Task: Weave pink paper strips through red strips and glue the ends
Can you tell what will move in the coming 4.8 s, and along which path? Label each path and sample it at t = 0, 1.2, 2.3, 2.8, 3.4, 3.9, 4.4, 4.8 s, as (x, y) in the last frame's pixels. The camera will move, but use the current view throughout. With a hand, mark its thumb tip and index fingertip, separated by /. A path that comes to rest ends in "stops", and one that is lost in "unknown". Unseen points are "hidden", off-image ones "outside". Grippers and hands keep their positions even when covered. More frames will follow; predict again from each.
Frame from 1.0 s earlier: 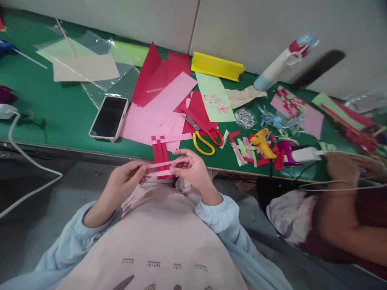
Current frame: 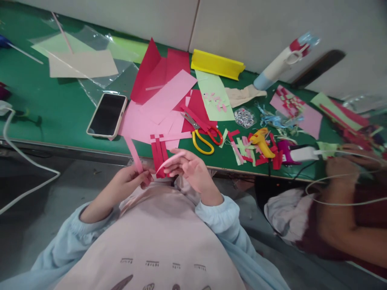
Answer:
folded pink paper strip: (140, 168) (156, 188) (163, 189) (164, 186) (163, 189) (164, 184) (165, 183) (167, 184)
left hand: (153, 172)/(152, 178) (158, 192)/(155, 200) (155, 189)/(155, 190) (156, 177)/(154, 183) (160, 174)/(154, 177) (162, 171)/(155, 176) (159, 166)/(147, 177) (160, 169)/(148, 177)
right hand: (180, 164)/(170, 151) (162, 186)/(157, 182) (170, 193)/(171, 194) (175, 188)/(174, 191) (174, 190)/(174, 193) (174, 184)/(175, 189) (176, 183)/(177, 188) (178, 185)/(178, 189)

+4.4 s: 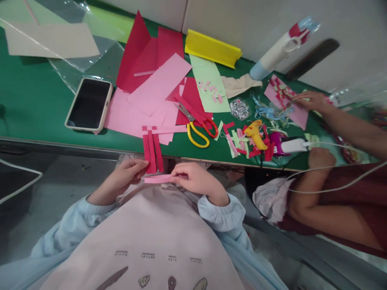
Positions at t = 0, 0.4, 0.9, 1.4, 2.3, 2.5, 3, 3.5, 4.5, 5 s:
folded pink paper strip: (159, 180) (161, 180) (161, 180) (159, 181) (160, 180) (160, 179) (161, 180) (161, 178) (158, 174) (161, 172)
left hand: (152, 162)/(139, 173) (153, 165)/(141, 173) (151, 159)/(138, 173) (149, 164)/(141, 174) (150, 165)/(145, 169) (150, 163)/(143, 170) (151, 164)/(146, 171) (150, 155)/(142, 169) (152, 168)/(145, 170) (150, 167)/(148, 168)

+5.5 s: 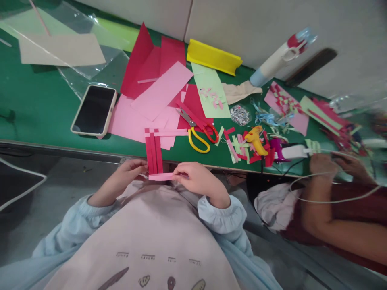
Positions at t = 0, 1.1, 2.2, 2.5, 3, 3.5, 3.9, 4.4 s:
folded pink paper strip: (163, 176) (167, 180) (167, 173) (164, 173) (166, 169) stops
left hand: (152, 168)/(153, 168) (156, 172)/(154, 174) (153, 165)/(150, 171) (153, 167)/(151, 172) (152, 167)/(148, 172) (152, 167)/(148, 173) (151, 166)/(146, 173) (154, 168)/(149, 176)
right hand: (174, 177)/(175, 182) (178, 179)/(180, 185) (177, 172)/(177, 176) (176, 171)/(175, 176) (178, 168)/(178, 173) stops

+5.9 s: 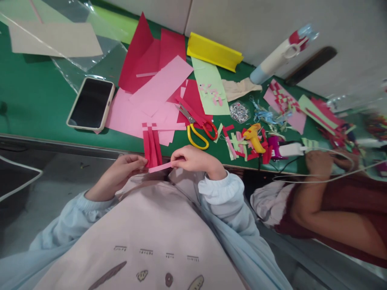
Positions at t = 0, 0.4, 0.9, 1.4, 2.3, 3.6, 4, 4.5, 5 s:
folded pink paper strip: (161, 167) (162, 163) (161, 162) (158, 161) (158, 168) (151, 159) (151, 156) (149, 154) (149, 150)
red strips woven with pink: (151, 144) (151, 144) (150, 141) (149, 139) (149, 138) (147, 135) stops
left hand: (149, 162)/(146, 163) (150, 161)/(146, 163) (146, 157)/(145, 159) (146, 155)/(143, 162) (139, 152)/(139, 159) (134, 150)/(130, 160) (134, 148)/(131, 158) (131, 145)/(127, 157) (133, 145)/(132, 154)
right hand: (174, 164)/(174, 170) (173, 160)/(174, 166) (173, 160)/(173, 166) (170, 161)/(170, 165) (173, 167)/(169, 173) (161, 157)/(162, 162) (162, 153)/(162, 158) (161, 151)/(161, 157) (161, 146)/(161, 151)

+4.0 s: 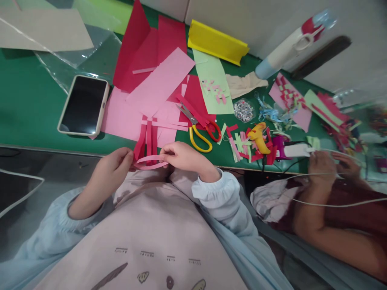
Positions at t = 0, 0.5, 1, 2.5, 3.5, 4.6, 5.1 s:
folded pink paper strip: (151, 162) (149, 161) (149, 155) (156, 152) (162, 153) (165, 155) (165, 150)
left hand: (133, 154)/(130, 165) (130, 152)/(126, 164) (132, 151)/(131, 160) (143, 161)/(140, 159) (150, 168)/(150, 164) (152, 165)/(156, 160) (157, 159)/(153, 161)
right hand: (163, 158)/(163, 165) (162, 156)/(162, 163) (162, 151)/(162, 156) (162, 152)/(160, 150) (169, 150)/(165, 150) (174, 153)/(171, 151) (170, 143)/(166, 143)

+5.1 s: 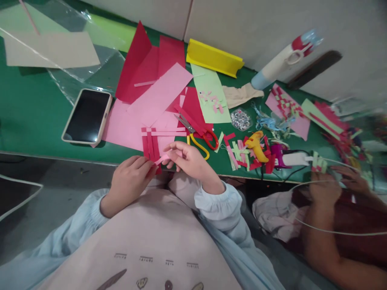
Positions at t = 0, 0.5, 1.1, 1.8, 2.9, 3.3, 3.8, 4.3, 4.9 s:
folded pink paper strip: (162, 159) (162, 160) (156, 155) (156, 150) (170, 154) (170, 148) stops
left hand: (155, 167)/(151, 169) (152, 165)/(150, 166) (151, 164)/(150, 166) (151, 164)/(150, 165) (156, 165)/(151, 169) (159, 165)/(154, 164) (160, 159)/(156, 156) (167, 156)/(163, 150) (164, 155)/(164, 157)
right hand: (167, 152)/(164, 151) (168, 167)/(170, 172) (177, 165)/(180, 176) (163, 169)/(162, 174) (182, 146)/(184, 156) (184, 143)/(187, 151) stops

